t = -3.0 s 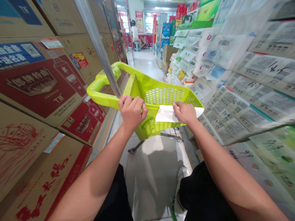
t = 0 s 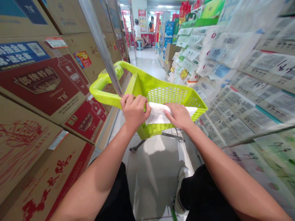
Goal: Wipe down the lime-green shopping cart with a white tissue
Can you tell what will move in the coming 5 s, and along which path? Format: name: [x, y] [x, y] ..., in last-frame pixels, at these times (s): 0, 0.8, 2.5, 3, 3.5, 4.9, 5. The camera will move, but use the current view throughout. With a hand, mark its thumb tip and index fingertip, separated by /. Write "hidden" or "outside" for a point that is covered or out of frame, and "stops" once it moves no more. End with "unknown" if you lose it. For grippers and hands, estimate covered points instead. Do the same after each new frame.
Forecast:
lime-green shopping cart: [157, 102] [157, 102] [160, 100] [176, 101] [171, 109] [172, 105] [172, 104]
white tissue: [168, 114] [174, 113] [214, 100] [215, 102] [218, 104] [197, 108] [198, 109]
left hand: [147, 105]/[147, 105] [137, 103]/[131, 93] [145, 107]/[143, 92] [185, 115]/[175, 92] [171, 73]/[179, 65] [155, 96]/[151, 100] [156, 104]/[150, 107]
right hand: [165, 111]/[166, 106] [173, 107]/[172, 109] [213, 80]/[208, 77] unknown

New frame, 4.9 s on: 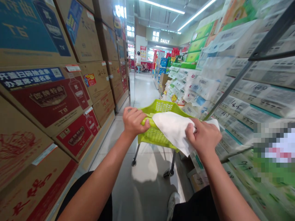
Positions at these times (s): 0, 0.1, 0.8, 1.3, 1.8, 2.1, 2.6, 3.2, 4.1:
lime-green shopping cart: [161, 126] [161, 125] [143, 120] [141, 120] [145, 119] [150, 118] [149, 119] [149, 124] [156, 125]
white tissue: [180, 129] [181, 130] [157, 118] [147, 120] [159, 120] [163, 122] [168, 121] [161, 124] [167, 132]
left hand: [149, 118]/[145, 121] [149, 125]/[145, 126] [127, 118]/[125, 121] [128, 116]/[122, 124] [136, 119]/[134, 126] [142, 129]/[144, 117] [141, 122]/[139, 112] [138, 120]/[144, 120] [148, 139]/[146, 137]
right hand: [189, 124]/[189, 121] [192, 125]/[190, 122] [164, 115]/[164, 111] [142, 116]/[143, 109] [144, 120]/[143, 113] [153, 116]/[153, 118] [168, 114]/[167, 119] [154, 114]/[154, 114] [156, 131]/[160, 133]

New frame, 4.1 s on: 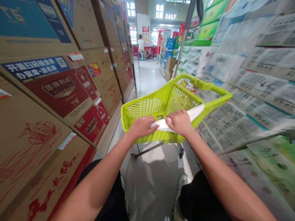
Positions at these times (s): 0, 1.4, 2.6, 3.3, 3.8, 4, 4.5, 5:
white tissue: [177, 119] [163, 125] [159, 123] [175, 120] [165, 123] [181, 117] [174, 119] [175, 118]
left hand: [158, 127]/[155, 124] [144, 117]/[146, 116] [147, 117]/[145, 121] [139, 115]/[137, 122] [149, 120]/[148, 122] [147, 117]/[147, 121] [145, 118]/[142, 124] [145, 117]/[145, 123]
right hand: [166, 118]/[169, 120] [173, 110]/[168, 105] [153, 121]/[155, 120] [167, 115]/[169, 116] [156, 118]/[160, 121] [171, 111]/[174, 115] [166, 114]/[169, 117] [165, 113]/[169, 117]

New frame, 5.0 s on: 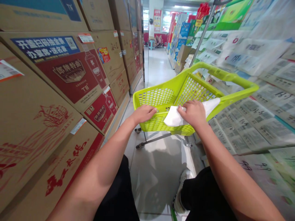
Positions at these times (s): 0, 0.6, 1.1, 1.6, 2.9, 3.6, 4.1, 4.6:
lime-green shopping cart: [180, 102] [179, 101] [179, 101] [178, 101] [179, 103] [184, 104] [186, 103] [183, 102]
white tissue: [189, 113] [184, 114] [184, 114] [181, 115] [182, 114] [203, 112] [183, 115] [182, 114]
left hand: [157, 109]/[155, 115] [160, 111]/[158, 113] [162, 113]/[159, 114] [161, 112]/[159, 114] [153, 105]/[149, 111] [154, 99]/[149, 107] [162, 108]/[158, 111] [162, 109]/[158, 112]
right hand: [178, 107]/[182, 111] [177, 107]/[180, 108] [180, 106]/[184, 111] [170, 112]/[171, 113] [176, 107]/[177, 110] [193, 103]/[194, 106] [173, 111]/[177, 112] [172, 111]/[176, 111]

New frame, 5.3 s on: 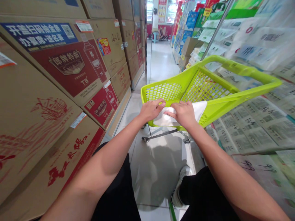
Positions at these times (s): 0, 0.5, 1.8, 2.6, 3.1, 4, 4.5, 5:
white tissue: [180, 114] [191, 112] [180, 113] [186, 113] [190, 109] [184, 112] stops
left hand: [164, 102]/[164, 103] [162, 102]/[160, 108] [166, 111]/[157, 114] [169, 110]/[166, 110] [170, 108]/[168, 108] [168, 106]/[167, 104] [168, 109]/[163, 113] [169, 111]/[164, 113]
right hand: [166, 112]/[173, 110] [184, 109]/[185, 106] [176, 109]/[180, 108] [198, 102]/[198, 99] [201, 90]/[199, 91] [171, 109]/[175, 110] [199, 99]/[198, 101] [187, 102]/[189, 107]

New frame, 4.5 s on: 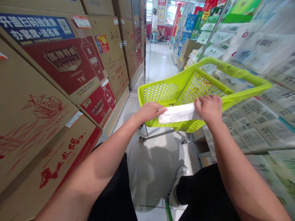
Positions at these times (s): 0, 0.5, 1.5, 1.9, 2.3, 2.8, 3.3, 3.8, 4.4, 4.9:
white tissue: [183, 112] [183, 112] [191, 111] [202, 107] [195, 108] [183, 110] [180, 111] [183, 111] [190, 110] [184, 112]
left hand: [167, 110]/[161, 114] [167, 112]/[162, 113] [167, 107]/[166, 101] [166, 107]/[164, 106] [165, 107]/[162, 107] [166, 105]/[163, 106] [168, 111]/[164, 111] [167, 111]/[163, 112] [167, 110]/[165, 111] [165, 112]/[169, 107]
right hand: [197, 100]/[195, 102] [186, 103]/[187, 108] [177, 109]/[174, 107] [181, 107]/[183, 101] [178, 110]/[180, 97] [180, 107]/[181, 99] [178, 106]/[179, 105] [179, 105]/[180, 108] [182, 104]/[183, 106] [177, 108]/[177, 104]

